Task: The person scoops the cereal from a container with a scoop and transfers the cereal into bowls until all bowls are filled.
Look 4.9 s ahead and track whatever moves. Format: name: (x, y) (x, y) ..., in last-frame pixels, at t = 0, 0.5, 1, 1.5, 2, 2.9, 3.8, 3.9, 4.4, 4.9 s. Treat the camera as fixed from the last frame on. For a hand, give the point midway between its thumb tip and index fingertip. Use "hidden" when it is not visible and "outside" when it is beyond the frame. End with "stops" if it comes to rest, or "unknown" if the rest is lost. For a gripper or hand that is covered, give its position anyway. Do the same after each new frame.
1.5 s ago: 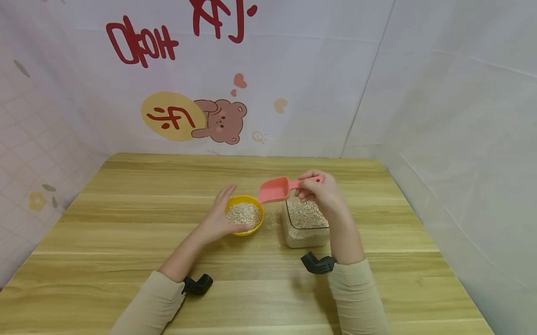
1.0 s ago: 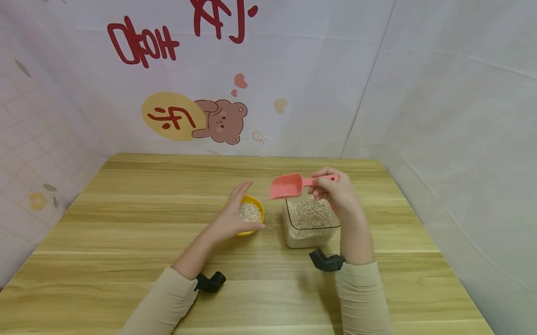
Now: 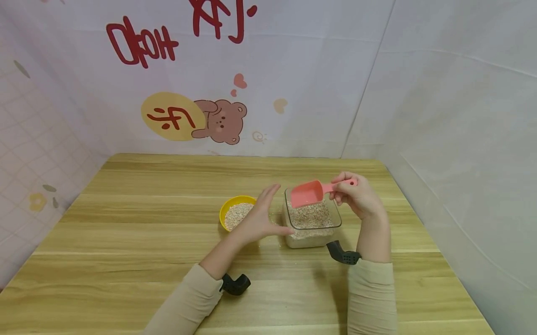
pink plastic scoop: (317, 191) (319, 196) (322, 203) (319, 206) (312, 207) (303, 205) (310, 201) (311, 201) (317, 199) (320, 197)
right hand: (334, 187) (336, 193) (336, 198) (330, 200) (319, 201) (311, 197) (323, 193) (325, 193) (332, 192) (337, 191)

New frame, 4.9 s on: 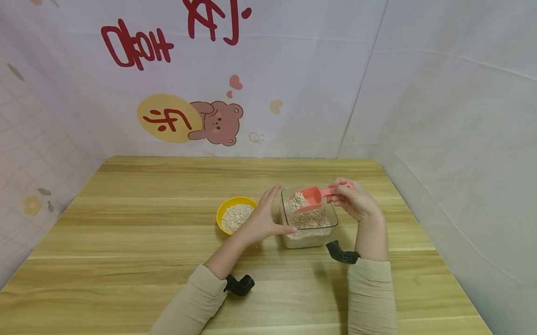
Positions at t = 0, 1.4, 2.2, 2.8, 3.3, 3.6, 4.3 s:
pink plastic scoop: (316, 196) (308, 186) (287, 187) (273, 194) (265, 197) stops
left hand: (290, 206) (270, 202) (242, 208) (231, 214) (230, 216) unknown
right hand: (333, 191) (327, 182) (304, 183) (290, 187) (279, 190) (272, 193) (269, 190)

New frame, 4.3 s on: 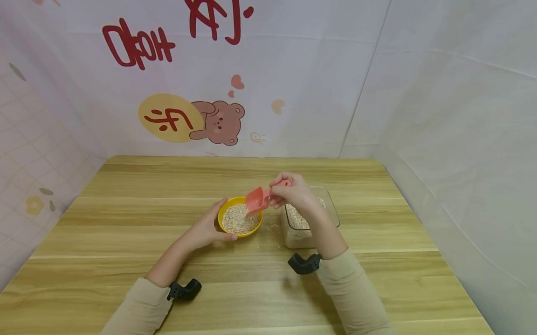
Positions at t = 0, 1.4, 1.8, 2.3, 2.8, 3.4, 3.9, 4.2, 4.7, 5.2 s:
pink plastic scoop: (263, 198) (268, 198) (275, 196) (289, 191) (303, 188) (316, 192) (322, 197) (324, 198) stops
left hand: (232, 218) (232, 219) (233, 218) (238, 211) (252, 209) (276, 210) (288, 211) unknown
right hand: (271, 190) (282, 193) (290, 191) (307, 186) (322, 184) (332, 189) (337, 193) (338, 195) (340, 195) (335, 196)

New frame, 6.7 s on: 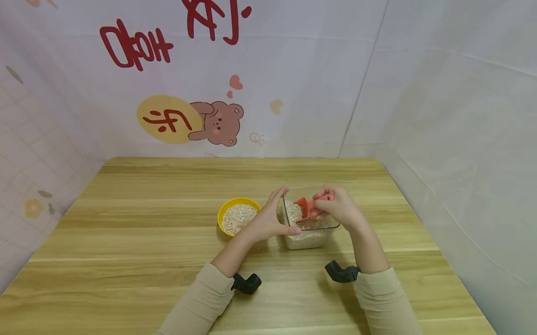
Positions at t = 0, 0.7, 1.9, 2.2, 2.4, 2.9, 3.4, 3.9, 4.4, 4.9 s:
pink plastic scoop: (307, 207) (305, 206) (312, 198) (314, 197) (316, 195) (317, 191) (308, 191) (292, 194) (276, 194) (264, 197)
right hand: (314, 202) (316, 199) (326, 192) (328, 191) (331, 189) (333, 188) (325, 189) (309, 191) (292, 189) (276, 190)

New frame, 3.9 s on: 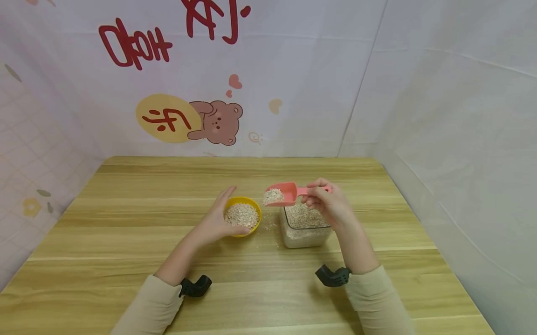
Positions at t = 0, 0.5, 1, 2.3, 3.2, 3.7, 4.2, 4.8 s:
pink plastic scoop: (291, 193) (275, 193) (263, 196) (261, 195) (275, 193) (289, 193) (303, 191) (312, 193)
left hand: (243, 207) (232, 212) (231, 216) (231, 217) (236, 211) (244, 209) (258, 209) (275, 209)
right hand: (308, 190) (291, 188) (275, 189) (268, 188) (290, 189) (305, 190) (318, 190) (328, 191)

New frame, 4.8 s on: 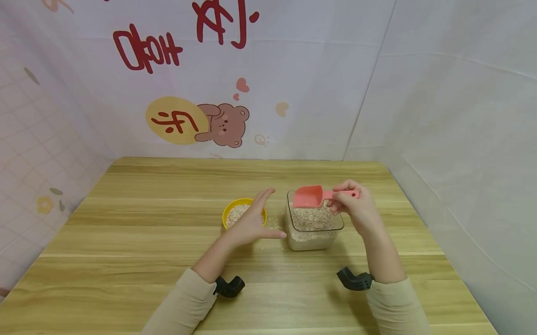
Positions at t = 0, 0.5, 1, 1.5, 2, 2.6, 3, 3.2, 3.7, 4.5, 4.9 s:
pink plastic scoop: (318, 195) (321, 200) (320, 204) (316, 205) (310, 207) (304, 206) (305, 204) (306, 204) (311, 202) (317, 199) (320, 199)
left hand: (281, 211) (291, 211) (297, 210) stops
right hand: (333, 194) (335, 198) (332, 200) (326, 203) (318, 202) (313, 199) (314, 198) (316, 197) (323, 194) (331, 194) (334, 194)

